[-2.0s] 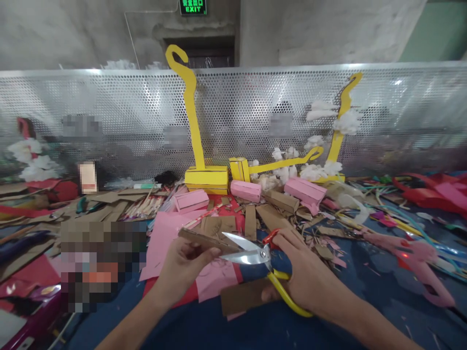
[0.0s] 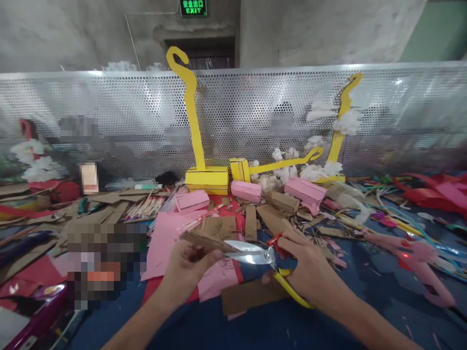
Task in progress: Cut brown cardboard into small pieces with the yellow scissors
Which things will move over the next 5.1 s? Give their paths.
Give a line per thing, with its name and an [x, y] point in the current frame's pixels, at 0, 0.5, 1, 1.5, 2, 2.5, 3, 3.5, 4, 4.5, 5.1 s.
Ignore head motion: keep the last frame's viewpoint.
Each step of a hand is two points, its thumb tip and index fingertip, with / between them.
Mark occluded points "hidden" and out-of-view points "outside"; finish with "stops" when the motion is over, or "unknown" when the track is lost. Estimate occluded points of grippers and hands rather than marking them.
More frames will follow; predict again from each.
brown cardboard strip: [211, 243] [211, 244] [211, 245] [211, 245] [211, 246] [213, 247] [216, 244] [213, 247] [213, 248] [213, 247] [208, 233]
left hand: [221, 252]/[220, 245] [222, 250]/[224, 246] [224, 254]/[223, 247] [225, 254]/[224, 247] [222, 253]/[224, 250] [224, 256]/[221, 252] [224, 250]/[224, 241] [226, 254]/[227, 246] [226, 255]/[224, 246] [224, 255]/[222, 246] [212, 237]/[210, 230]
right hand: [268, 267]/[285, 264] [268, 274]/[277, 259] [264, 273]/[278, 264] [265, 270]/[285, 269] [266, 278]/[277, 264] [266, 269]/[282, 268] [266, 264]/[283, 258] [267, 270]/[276, 263] [266, 268]/[283, 267] [265, 269]/[279, 265] [270, 263]/[275, 253]

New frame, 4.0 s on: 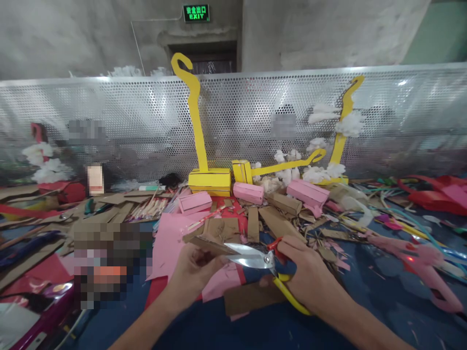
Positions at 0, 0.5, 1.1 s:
brown cardboard strip: [216, 249] [217, 248] [211, 234]
left hand: [229, 256]/[227, 247] [228, 256]/[225, 247] [215, 238]/[214, 231]
right hand: [269, 270]/[286, 269] [268, 271]/[282, 267] [273, 264]/[278, 255]

